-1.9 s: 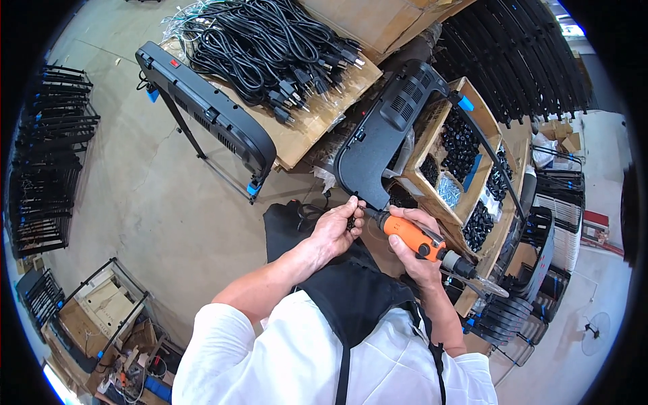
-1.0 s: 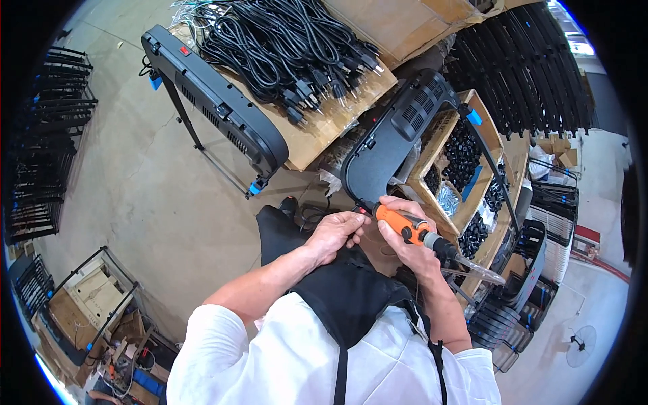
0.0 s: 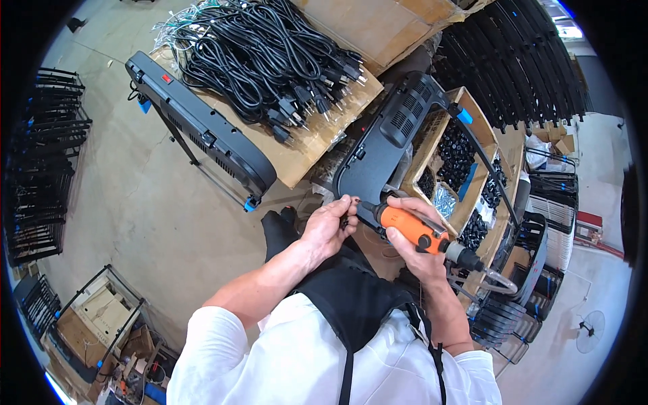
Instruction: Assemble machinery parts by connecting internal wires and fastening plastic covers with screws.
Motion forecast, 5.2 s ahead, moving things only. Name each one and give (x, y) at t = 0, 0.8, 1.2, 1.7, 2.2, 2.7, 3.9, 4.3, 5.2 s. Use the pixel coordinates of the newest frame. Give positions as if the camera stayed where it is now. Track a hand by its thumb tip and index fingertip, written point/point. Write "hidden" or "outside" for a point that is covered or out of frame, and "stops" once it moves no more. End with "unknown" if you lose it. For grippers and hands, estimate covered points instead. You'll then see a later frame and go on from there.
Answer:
orange pneumatic screwdriver: (415, 229) (416, 199) (399, 187) (391, 185) (389, 182) (449, 184) (491, 108) (482, 110) (497, 109)
handful of small black screws: (344, 221) (355, 198) (359, 215) (364, 204) (369, 193) (374, 182) (437, 141) (437, 133) (437, 117)
left hand: (345, 195)/(356, 202) (352, 176)/(365, 178) (359, 192)/(371, 196) (360, 202)/(364, 205) (341, 193)/(352, 202) (373, 158)/(383, 165) (437, 126)/(441, 129) (441, 120)/(449, 124) (432, 102)/(440, 106)
right hand: (389, 231)/(401, 202) (390, 203)/(401, 173) (374, 189)/(381, 163) (368, 187)/(371, 167) (365, 185)/(369, 165) (425, 189)/(437, 159) (477, 105)/(479, 93) (471, 111)/(473, 101) (485, 111)/(487, 92)

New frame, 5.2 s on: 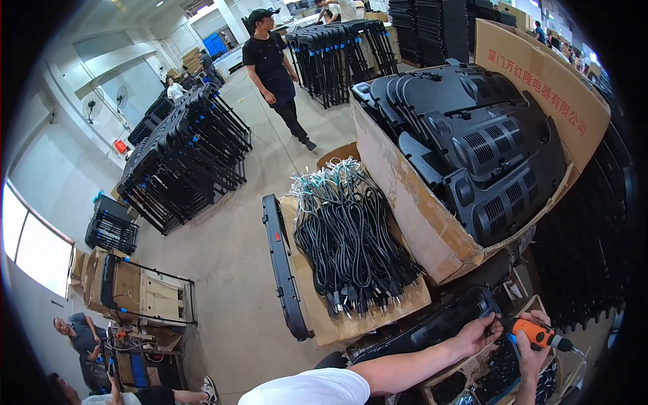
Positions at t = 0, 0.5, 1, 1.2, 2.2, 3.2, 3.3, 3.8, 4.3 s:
orange pneumatic screwdriver: (535, 333) (529, 329) (530, 306) (527, 301) (522, 309) (493, 291) (492, 289) (494, 292) outside
handful of small black screws: (489, 329) (482, 333) (475, 351) (472, 351) (471, 325) (452, 352) (443, 363) (410, 373) hidden
left hand: (491, 313)/(498, 318) (486, 313)/(493, 319) (484, 337)/(490, 340) (481, 336)/(487, 340) (472, 306)/(477, 311) (454, 338)/(462, 342) (448, 347)/(455, 351) (417, 360)/(425, 365) (423, 399)/(424, 402)
right hand: (520, 335)/(533, 313) (513, 333)/(527, 312) (513, 307)/(526, 289) (509, 303)/(522, 286) (507, 313)/(521, 292) (477, 298)/(485, 284) (476, 295)/(483, 283) (477, 295)/(491, 277) outside

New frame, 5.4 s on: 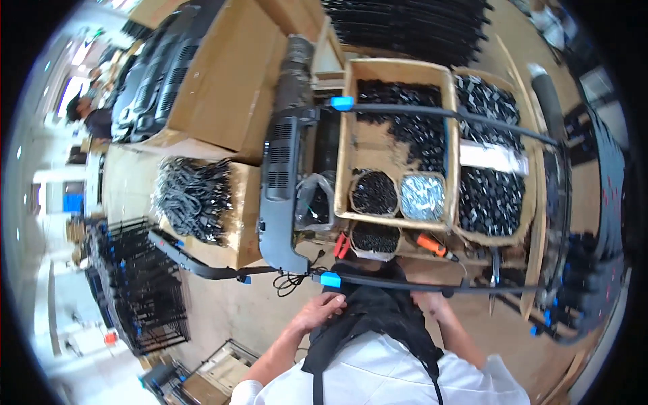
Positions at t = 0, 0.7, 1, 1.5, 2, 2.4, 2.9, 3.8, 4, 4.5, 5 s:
black frame with vented plastic cover: (280, 187) (292, 173) (218, 189) (121, 291) (189, 290) (206, 271) (199, 268) stops
bare black frame with blue clips: hidden hidden hidden hidden hidden hidden hidden (530, 340) (529, 358) (496, 357) (496, 237)
left hand: (341, 298)/(342, 300) (349, 261)/(362, 261) (290, 296)/(304, 296) (162, 324)/(161, 307) (177, 284)/(173, 276) (190, 259)/(185, 252) (279, 320)/(280, 323) (498, 335)/(497, 327) (521, 366)/(517, 356) (473, 401)/(471, 393) (326, 254)/(329, 248)
right hand: (419, 287)/(413, 290) (418, 95)/(432, 100) (388, 28)/(413, 38) (119, 377)/(130, 341) (271, 324)/(269, 314) (282, 298)/(281, 290) (367, 328)/(373, 325) (546, 356)/(542, 356) (519, 370)/(517, 367) (482, 343)/(475, 334) (529, 383)/(524, 382)

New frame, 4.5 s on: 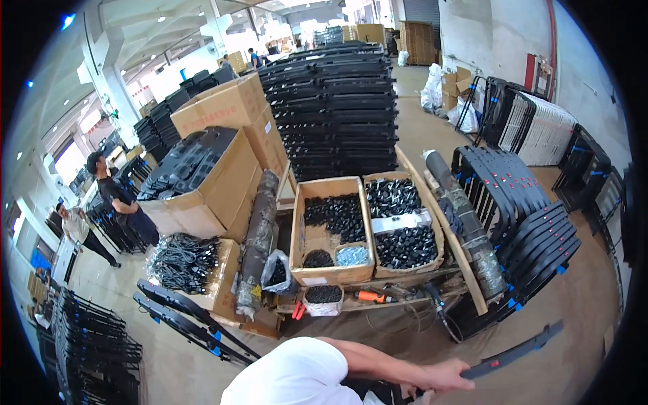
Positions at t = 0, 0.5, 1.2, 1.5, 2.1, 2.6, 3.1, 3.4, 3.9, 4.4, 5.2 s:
bare black frame with blue clips: (486, 367) (411, 251) (361, 260) (362, 273) (385, 255) stops
black pneumatic drill: (432, 293) (432, 293) (432, 293) (429, 290) (467, 313) (517, 257) (512, 257) (512, 260) (510, 259) (514, 236) (458, 160)
left hand: (471, 385)/(465, 384) (285, 281)/(288, 280) (244, 291)/(237, 290) (232, 288)/(223, 284) (424, 247)/(426, 248) (521, 245)/(521, 253) (514, 248)/(515, 253) (514, 250)/(515, 255) (516, 250)/(518, 256) (519, 223)/(520, 229) (456, 150)/(460, 155)
right hand: (464, 366)/(453, 365) (529, 338)/(523, 344) (434, 298)/(433, 296) (426, 299)/(440, 293) (461, 321)/(466, 322) (510, 265)/(513, 274) (504, 267)/(512, 269) (502, 269)/(508, 277) (501, 270)/(503, 276) (506, 244)/(508, 254) (455, 167)/(461, 175)

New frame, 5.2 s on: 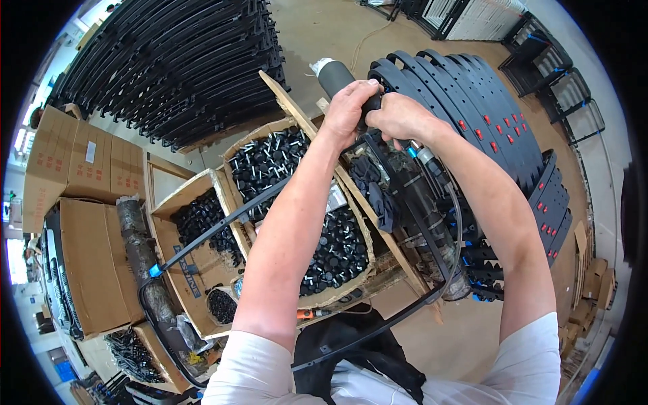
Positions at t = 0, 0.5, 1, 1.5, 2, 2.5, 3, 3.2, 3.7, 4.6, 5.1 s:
black pneumatic drill: (379, 109) (382, 110) (349, 118) (213, 202) (218, 203) (222, 195) (246, 300) (296, 378) (321, 389) (323, 383) (255, 388)
left hand: (372, 82)/(381, 88) (375, 87)/(382, 90) (325, 91)/(338, 93) (180, 192)/(197, 184) (188, 198)/(203, 188) (191, 194)/(204, 185) (213, 303)/(225, 284) (276, 379)/(293, 364) (311, 393)/(320, 382) (314, 391)/(322, 382) (232, 382)/(236, 376)
right hand: (373, 122)/(389, 134) (376, 129)/(382, 135) (336, 139)/(349, 143) (208, 220)/(229, 222) (211, 223)/(235, 223) (220, 220)/(232, 219) (242, 319)/(268, 314) (296, 384)/(322, 380) (318, 399)/(338, 392) (323, 390)/(335, 381) (256, 399)/(257, 374)

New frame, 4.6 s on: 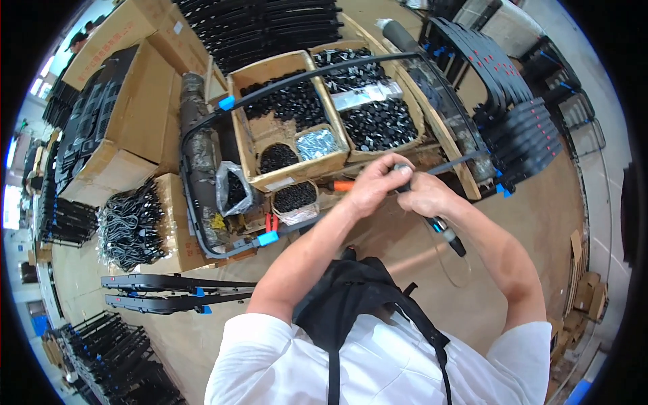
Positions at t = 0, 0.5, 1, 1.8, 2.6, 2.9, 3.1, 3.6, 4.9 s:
black pneumatic drill: (407, 188) (354, 148) (246, 154) (247, 147) (244, 142) (244, 144) (245, 145) (247, 150) (257, 139)
left hand: (409, 171)/(414, 168) (343, 120)/(341, 128) (243, 136)/(244, 148) (241, 130)/(243, 142) (240, 128)/(235, 143) (243, 131)/(232, 145) (244, 132)/(232, 144) (246, 138)/(237, 149) (256, 129)/(243, 138)
right hand: (405, 202)/(412, 201) (354, 164)/(357, 142) (260, 167)/(253, 143) (259, 160)/(257, 138) (254, 155)/(249, 133) (254, 157)/(248, 139) (254, 158)/(248, 140) (259, 163)/(255, 145) (268, 154)/(263, 128)

